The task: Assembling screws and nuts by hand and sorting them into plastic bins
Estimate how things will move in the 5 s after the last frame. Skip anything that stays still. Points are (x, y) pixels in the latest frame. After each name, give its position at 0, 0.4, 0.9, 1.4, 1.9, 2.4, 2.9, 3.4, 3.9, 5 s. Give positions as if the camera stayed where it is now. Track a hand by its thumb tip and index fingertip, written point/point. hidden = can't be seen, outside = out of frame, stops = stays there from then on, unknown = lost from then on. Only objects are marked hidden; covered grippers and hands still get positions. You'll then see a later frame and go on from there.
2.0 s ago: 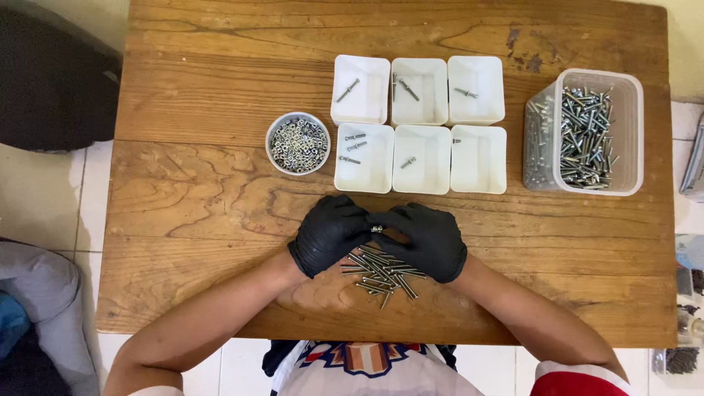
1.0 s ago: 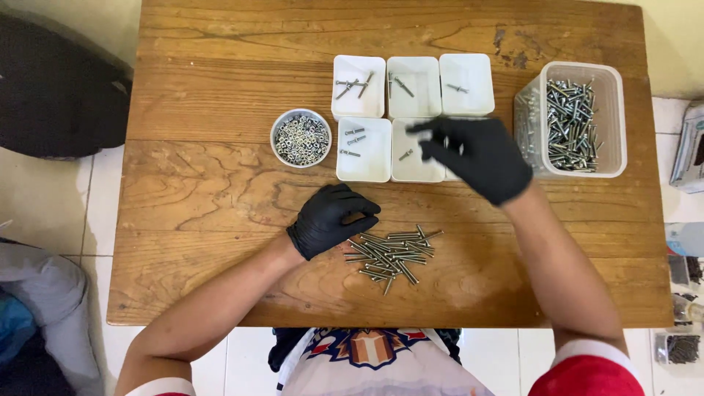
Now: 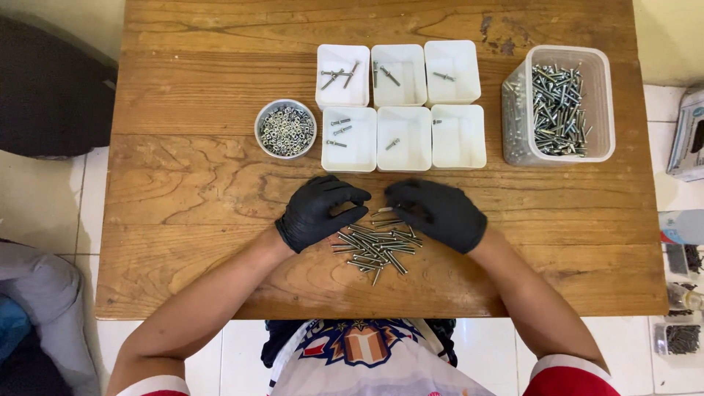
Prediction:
long silver screw with nut: (336, 73) (336, 73) (336, 73) (324, 72) (334, 67) (374, 205) (366, 204) (346, 88) (340, 85) (340, 85)
long silver screw: (389, 209) (371, 212) (348, 199) (354, 206) (354, 204) (356, 200) (355, 202) (350, 203) (356, 205) (356, 203)
left hand: (364, 207)/(365, 200) (368, 213)/(364, 203) (355, 201)/(352, 195) (354, 205)/(356, 204) (357, 206)/(353, 203) stops
right hand: (393, 214)/(387, 195) (386, 215)/(382, 209) (359, 199)/(355, 189) (345, 79)/(335, 72) (343, 70)/(340, 63) (371, 211)/(372, 195) (358, 209)/(367, 192) (354, 88)/(350, 82) (289, 130)/(287, 127) (286, 126)/(288, 119)

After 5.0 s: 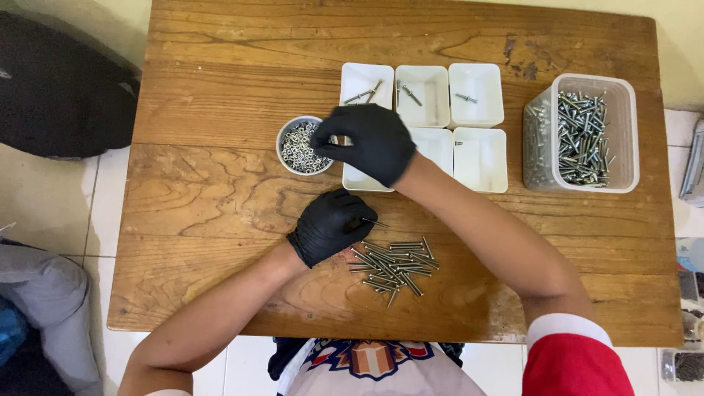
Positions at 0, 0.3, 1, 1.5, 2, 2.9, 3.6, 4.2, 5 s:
right hand: (313, 147)/(316, 140) (384, 221)/(388, 215) (397, 221)/(394, 214) (395, 222)/(394, 214) (395, 224)/(393, 217) (394, 223)/(393, 210) (394, 219)/(397, 214) (392, 227)/(399, 221) (395, 222)/(404, 223)

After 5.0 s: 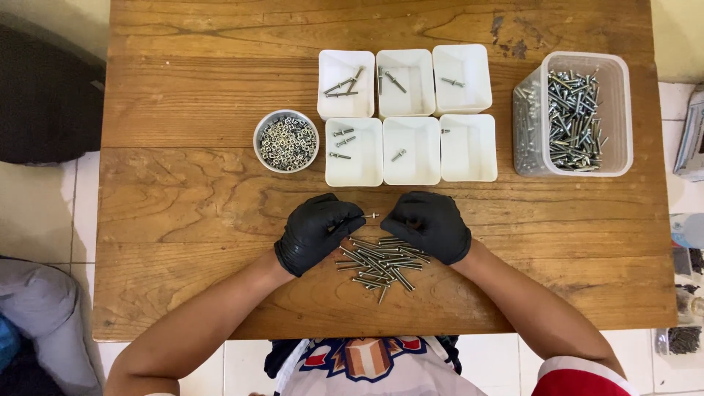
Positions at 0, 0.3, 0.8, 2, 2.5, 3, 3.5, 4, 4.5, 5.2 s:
right hand: (381, 220)/(391, 221) (379, 219)/(377, 210) (383, 222)/(388, 218) (390, 218)/(384, 201) (382, 221)/(388, 210) (387, 222)/(391, 209) (383, 225)/(390, 226) (382, 217)/(386, 220) (390, 214)/(384, 205) (389, 213)/(380, 197)

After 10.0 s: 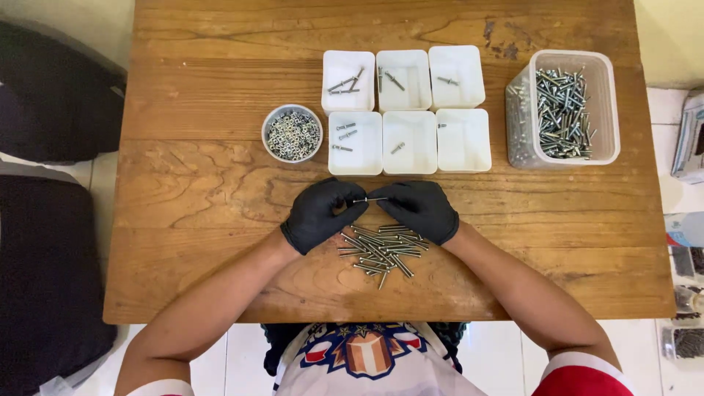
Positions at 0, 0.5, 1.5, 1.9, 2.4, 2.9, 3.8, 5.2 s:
long silver screw: (370, 199) (369, 202) (371, 198) (372, 200) (371, 198) (373, 181) (339, 90) (339, 90)
small silver hex nut: (366, 199) (368, 203) (368, 198) (371, 200) (370, 198) (374, 181) (338, 89) (338, 89)
right hand: (379, 202)/(375, 192) (379, 204)/(375, 195) (379, 200)/(377, 192) (379, 200)/(372, 186) (383, 198)/(374, 190) (389, 185)/(382, 175) (365, 57)/(363, 52) (377, 207)/(375, 195)

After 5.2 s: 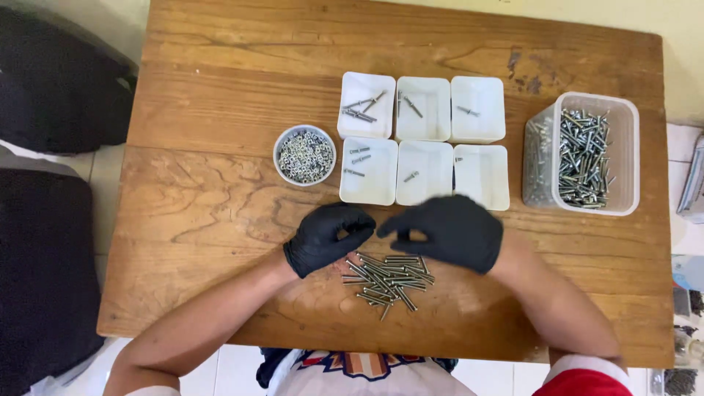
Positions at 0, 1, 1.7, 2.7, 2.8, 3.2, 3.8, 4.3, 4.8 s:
long steel screw: hidden (396, 258) (392, 257) (337, 235) (336, 237) (339, 242) (361, 241) (377, 249) (371, 254)
left hand: (370, 233)/(369, 224) (377, 236)/(375, 231) (380, 246)/(378, 239) (368, 228)/(368, 217) (363, 234)/(365, 217) (362, 234)/(375, 218) (359, 248)/(380, 230) (376, 245)/(377, 245) (364, 256)/(367, 249)
right hand: (389, 247)/(386, 231) (398, 257)/(406, 246) (399, 266)/(404, 249) (304, 156)/(306, 154) (304, 155)/(307, 154) (345, 232)/(351, 219) (406, 262)/(403, 249) (386, 255)/(386, 246) (390, 248)/(391, 241)

